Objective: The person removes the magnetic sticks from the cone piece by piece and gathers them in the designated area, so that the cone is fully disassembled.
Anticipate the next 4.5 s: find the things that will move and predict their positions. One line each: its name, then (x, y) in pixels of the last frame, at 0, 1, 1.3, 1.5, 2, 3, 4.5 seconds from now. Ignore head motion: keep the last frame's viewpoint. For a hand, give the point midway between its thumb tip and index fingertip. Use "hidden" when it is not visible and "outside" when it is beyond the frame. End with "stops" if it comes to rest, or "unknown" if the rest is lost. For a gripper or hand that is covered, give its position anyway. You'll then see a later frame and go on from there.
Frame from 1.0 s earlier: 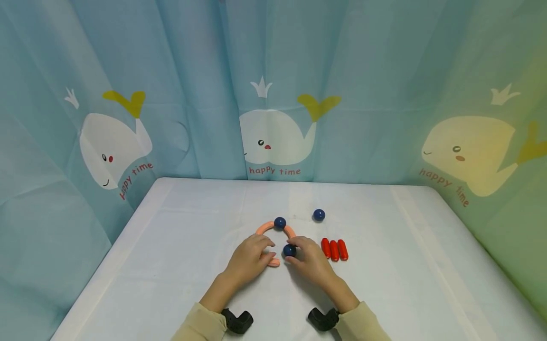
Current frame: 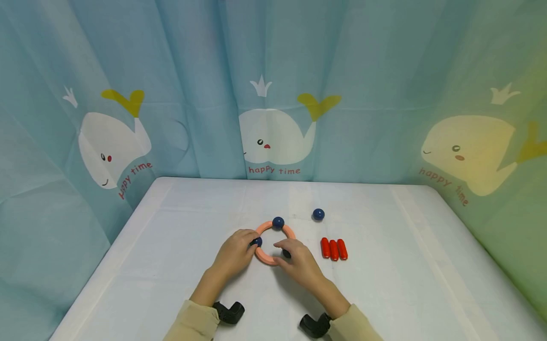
pink curved magnetic stick: (265, 259) (261, 257) (260, 260) (259, 261) (286, 257) (352, 240) (351, 249)
right hand: (284, 253) (272, 262) (272, 265) (272, 267) (295, 258) (362, 242) (311, 245)

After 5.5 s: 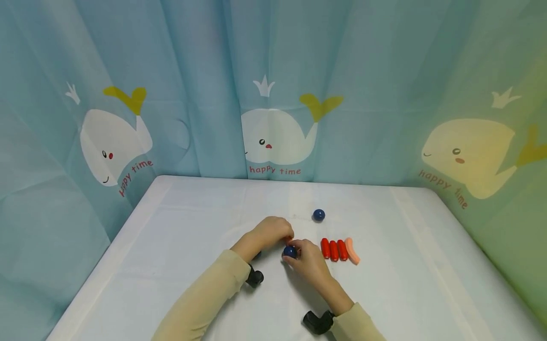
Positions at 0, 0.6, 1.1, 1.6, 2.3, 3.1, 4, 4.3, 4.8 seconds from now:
dark blue magnetic ball: (290, 252) (292, 257) (328, 229) (336, 214) (332, 216) stops
left hand: (298, 241) (301, 242) (302, 241) (301, 240) (301, 239) (297, 230) (285, 228) stops
right hand: (297, 252) (298, 258) (335, 229) (344, 214) (340, 215) (342, 213) (298, 229) (292, 234) (304, 234)

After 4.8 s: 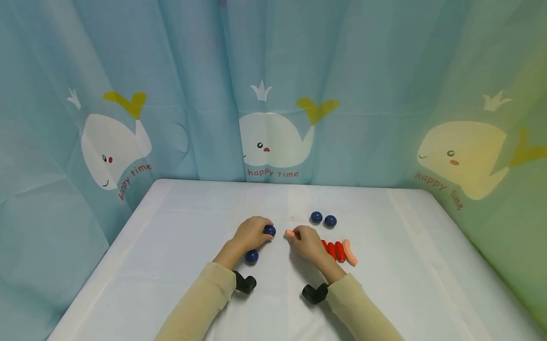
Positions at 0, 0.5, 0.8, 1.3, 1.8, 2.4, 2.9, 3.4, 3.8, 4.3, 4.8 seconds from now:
pink curved magnetic stick: (291, 235) (328, 230) (352, 234) (362, 249) stops
pink curved magnetic stick: hidden hidden hidden hidden hidden (258, 238) (263, 237) (272, 244) stops
dark blue magnetic ball: (269, 230) (269, 231) (269, 232) (269, 232) (271, 233) (270, 234) (276, 237) (286, 247) (286, 246) (305, 236) (346, 222)
left hand: (284, 232) (283, 233) (284, 233) (283, 233) (284, 234) (270, 237) (277, 239) (286, 243) stops
right hand: (301, 236) (335, 229) (359, 234) (371, 248) (372, 245) (344, 232) (313, 241) (299, 247) (293, 246) (313, 236) (352, 221)

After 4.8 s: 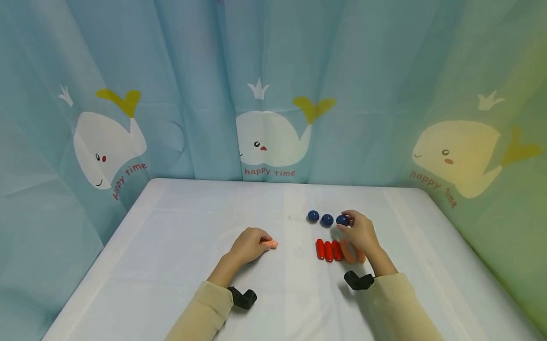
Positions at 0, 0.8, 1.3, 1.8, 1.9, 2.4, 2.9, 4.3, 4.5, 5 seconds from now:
pink curved magnetic stick: (270, 244) (270, 244) (270, 243) (267, 245) (267, 245) (265, 246) (276, 250) (326, 227) (352, 231) (371, 242)
dark blue magnetic ball: hidden hidden hidden (251, 259) (251, 259) (250, 254) (258, 254) (265, 250) (271, 239) (285, 220)
left hand: (284, 243) (284, 243) (284, 244) (275, 242) (269, 245) (266, 256) (273, 256) (279, 250) (285, 240) (298, 221)
right hand: (349, 220) (348, 219) (348, 218) (350, 217) (350, 218) (331, 227) (302, 243) (337, 230) (363, 233) (386, 248)

